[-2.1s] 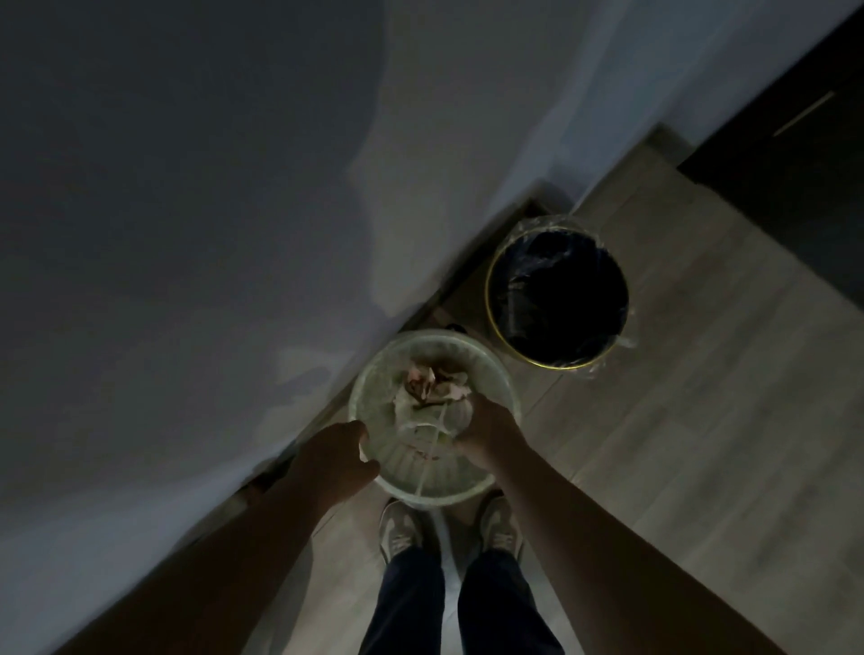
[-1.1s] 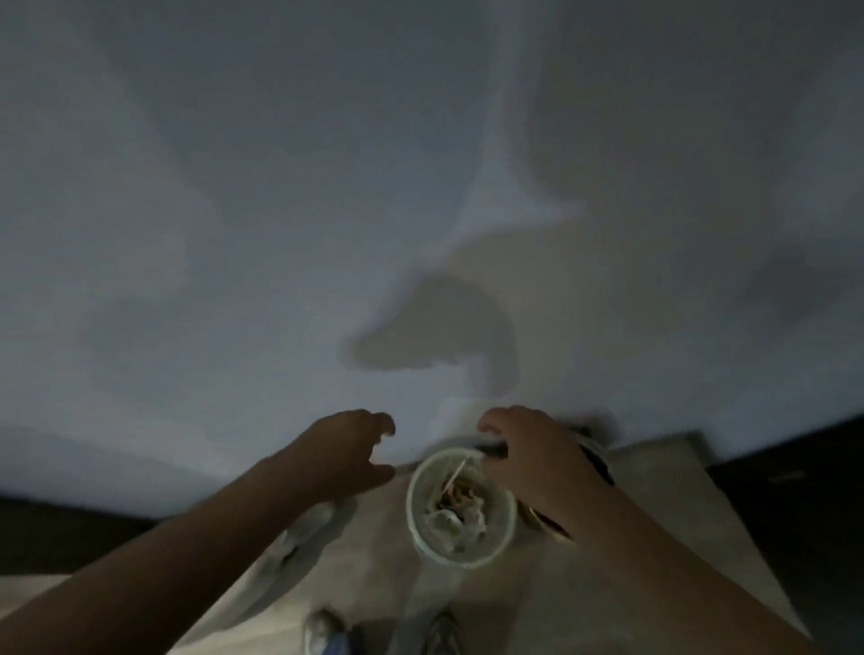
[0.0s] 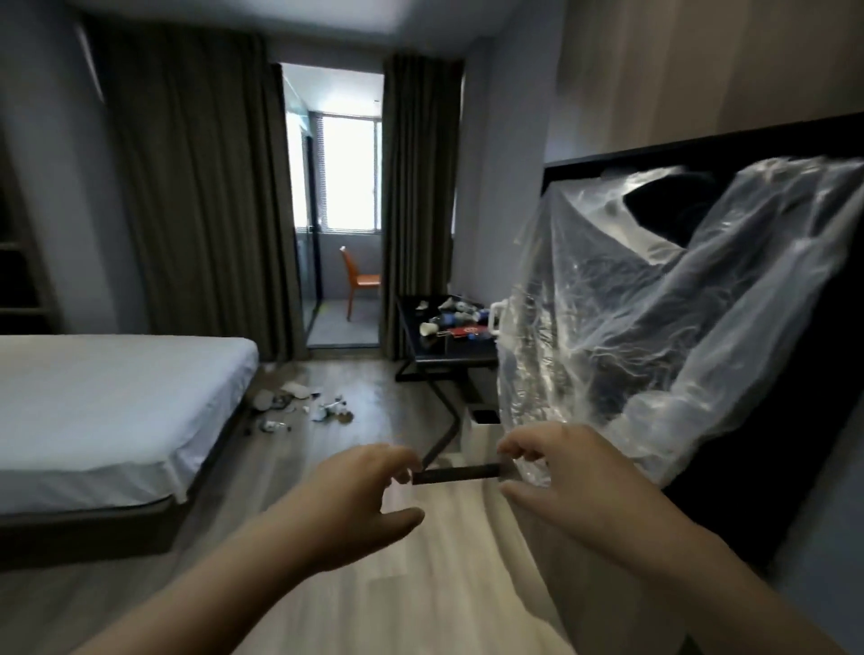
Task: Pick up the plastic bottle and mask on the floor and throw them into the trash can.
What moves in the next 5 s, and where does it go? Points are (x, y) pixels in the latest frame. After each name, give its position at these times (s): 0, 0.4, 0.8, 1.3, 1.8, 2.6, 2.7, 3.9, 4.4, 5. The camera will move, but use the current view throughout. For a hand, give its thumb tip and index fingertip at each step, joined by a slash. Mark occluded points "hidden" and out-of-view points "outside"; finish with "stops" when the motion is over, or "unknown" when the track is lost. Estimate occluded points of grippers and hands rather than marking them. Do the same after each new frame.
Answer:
left hand: (430, 507)/(433, 465) (297, 458)/(299, 429) (296, 383)/(297, 369) (294, 347)/(295, 339) (299, 320)/(300, 316) (313, 296)/(313, 294) (312, 294)/(312, 292) (321, 307)/(321, 308) (327, 356)/(326, 356) (338, 400)/(334, 399)
right hand: (502, 481)/(489, 454) (353, 430)/(349, 411) (344, 366)/(341, 355) (330, 335)/(329, 329) (328, 315)/(329, 312) (337, 294)/(338, 293) (335, 293)/(336, 292) (341, 307)/(342, 308) (342, 354)/(344, 356) (346, 399)/(346, 399)

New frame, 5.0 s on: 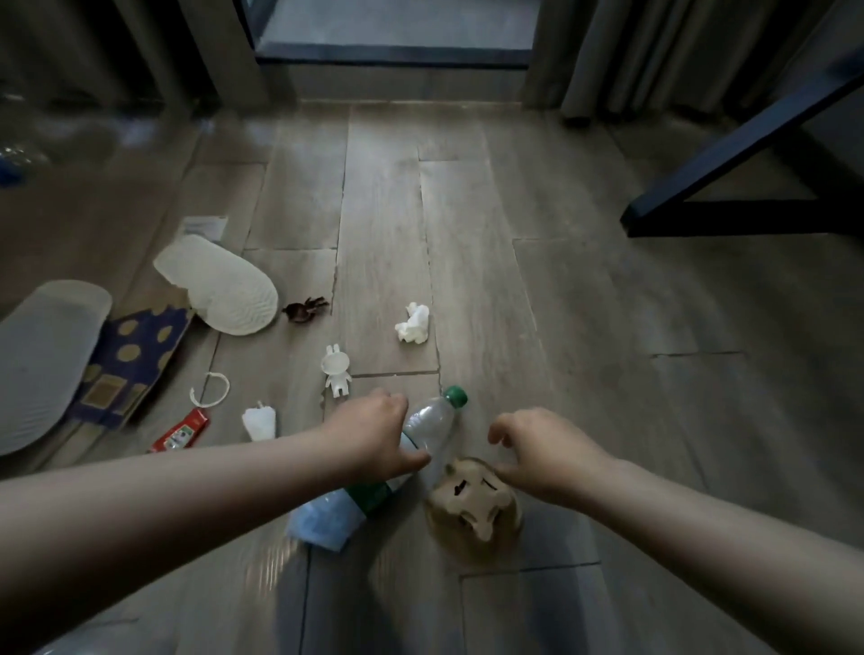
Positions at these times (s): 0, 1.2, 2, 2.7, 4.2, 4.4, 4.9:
clear plastic bottle with green cap: (400, 456) (288, 477) (215, 494) (210, 483) (178, 496) (204, 489) (234, 488)
blue face mask: (325, 521) (325, 521) (325, 521) (325, 521) (354, 521) (392, 530) (393, 542)
brown cardboard cup holder: (473, 504) (441, 508) (420, 488) (379, 511) hidden (394, 480) (384, 498)
left hand: (433, 450)/(404, 419) (307, 495)/(278, 456) (228, 507)/(196, 469) (229, 496)/(193, 463) (194, 508)/(159, 465) (224, 504)/(189, 465) (251, 500)/(216, 468)
right hand: (486, 455)/(482, 432) (435, 519)/(436, 467) (304, 564)/(300, 452) (337, 496)/(328, 449) (336, 521)/(330, 494) (382, 526)/(378, 464) (375, 541)/(375, 467)

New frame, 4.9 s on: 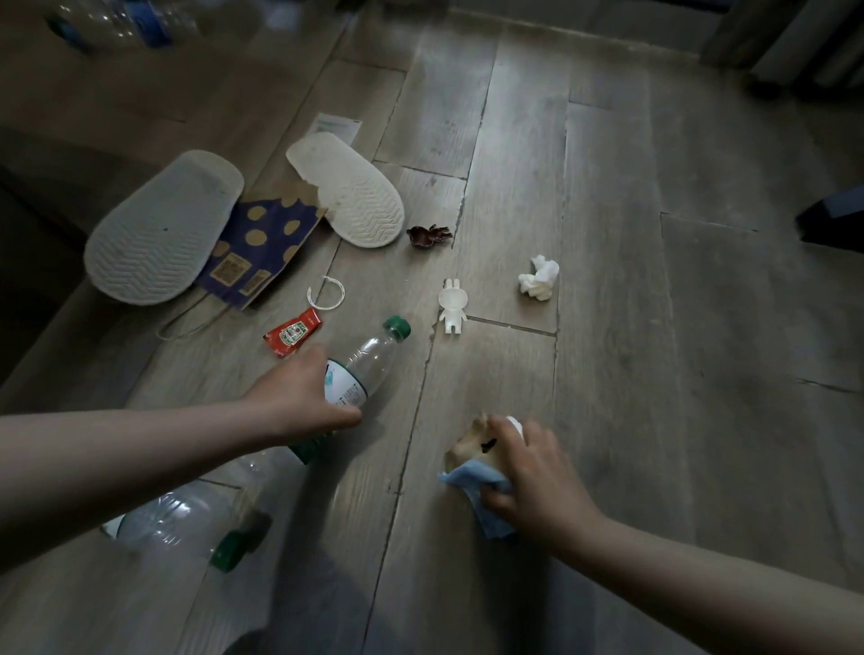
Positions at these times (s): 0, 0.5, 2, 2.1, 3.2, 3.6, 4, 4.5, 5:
clear plastic bottle with green cap: (336, 394) (359, 383) hidden hidden hidden hidden hidden hidden hidden
blue face mask: (483, 492) (569, 423) hidden hidden hidden hidden hidden hidden hidden
brown cardboard cup holder: (478, 447) (560, 384) hidden hidden hidden hidden hidden hidden hidden
left hand: (362, 411)/(332, 371) (397, 374)/(350, 354) unknown
right hand: (475, 486)/(483, 415) (565, 435)/(581, 391) unknown

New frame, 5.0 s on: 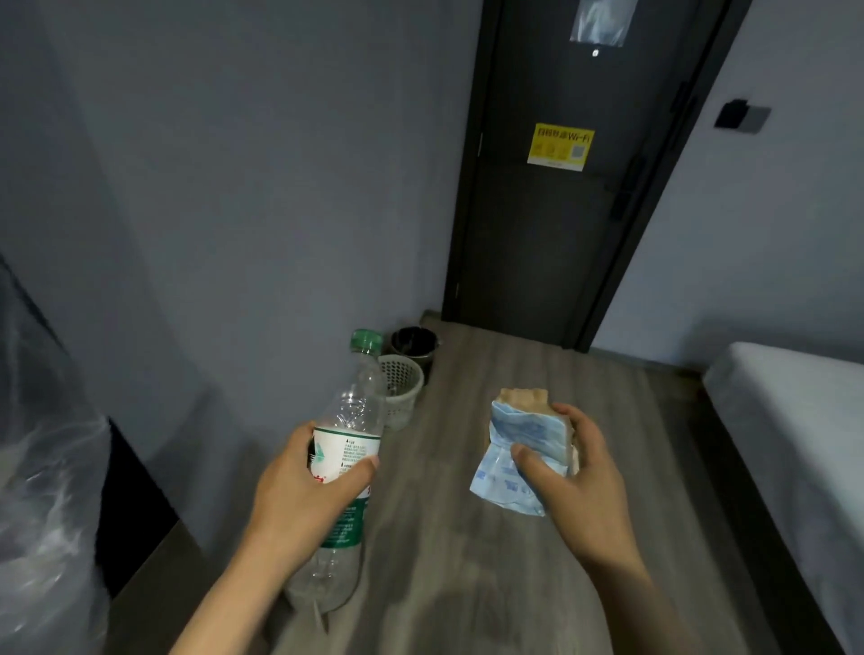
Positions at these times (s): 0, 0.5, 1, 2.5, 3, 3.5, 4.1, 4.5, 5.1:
clear plastic bottle with green cap: (344, 456) (413, 316) (412, 292) (384, 311) (388, 345) (404, 342) (412, 326) stops
blue face mask: (520, 456) (525, 306) (497, 277) (411, 322) hidden hidden hidden hidden (411, 246)
brown cardboard cup holder: (525, 400) (517, 304) (493, 287) (413, 336) (396, 371) stops
left hand: (371, 461)/(346, 444) (433, 311)/(419, 298) (427, 283)/(416, 273) (395, 297)/(381, 298) (397, 332)/(380, 335) (413, 325)/(397, 331) (421, 323)/(412, 324) (416, 299)/(406, 298) (388, 214)/(376, 209)
right hand: (519, 451)/(550, 407) (522, 306)/(533, 285) (496, 273)/(502, 257) (410, 306)/(410, 305) (413, 336)/(411, 338) (444, 331)/(443, 332) (449, 322)/(449, 324) (439, 297)/(438, 297) (405, 212)/(399, 212)

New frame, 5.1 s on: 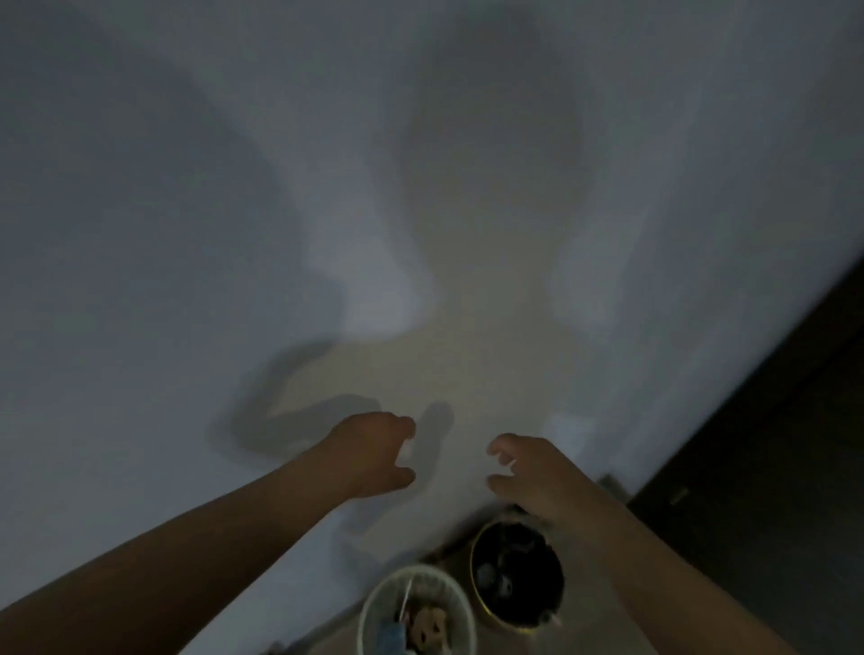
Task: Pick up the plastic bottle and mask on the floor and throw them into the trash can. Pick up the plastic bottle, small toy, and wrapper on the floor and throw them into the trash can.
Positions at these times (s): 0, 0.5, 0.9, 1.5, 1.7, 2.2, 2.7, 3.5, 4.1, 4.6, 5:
left hand: (417, 468)/(416, 423) (400, 311)/(362, 236) unknown
right hand: (486, 471)/(486, 446) (493, 292)/(465, 239) outside unknown

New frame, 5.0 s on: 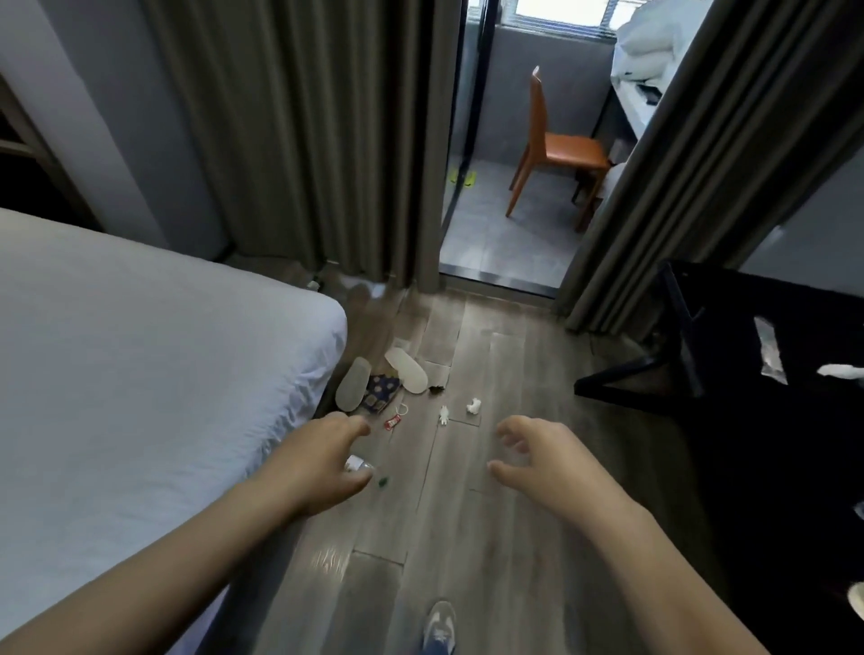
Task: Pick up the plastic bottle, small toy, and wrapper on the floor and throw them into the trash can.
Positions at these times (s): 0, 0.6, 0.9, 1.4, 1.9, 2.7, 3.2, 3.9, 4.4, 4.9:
clear plastic bottle with green cap: (360, 467) (360, 467) (360, 467) (360, 467) (361, 469) (355, 466) (330, 484) (298, 509) (318, 488) (357, 455)
small brown bear toy: hidden hidden (318, 461) (318, 461) (318, 461) (318, 461) (318, 461) (318, 462) (359, 439) (397, 435)
left hand: (379, 459)/(374, 429) (386, 369)/(380, 361) (384, 370)/(376, 366) (387, 407)/(380, 399) (379, 450)/(363, 444) (373, 463)/(362, 454) (346, 480)/(329, 474) (316, 497)/(290, 491) (334, 480)/(312, 472) (370, 453)/(350, 441)
right hand: (487, 463)/(490, 431) (448, 357)/(450, 349) (435, 358)/(436, 353) (419, 391)/(419, 384) (402, 435)/(399, 427) (405, 447)/(401, 439) (382, 450)/(378, 443) (331, 471)/(314, 463) (366, 455)/(355, 446) (405, 439)/(399, 429)

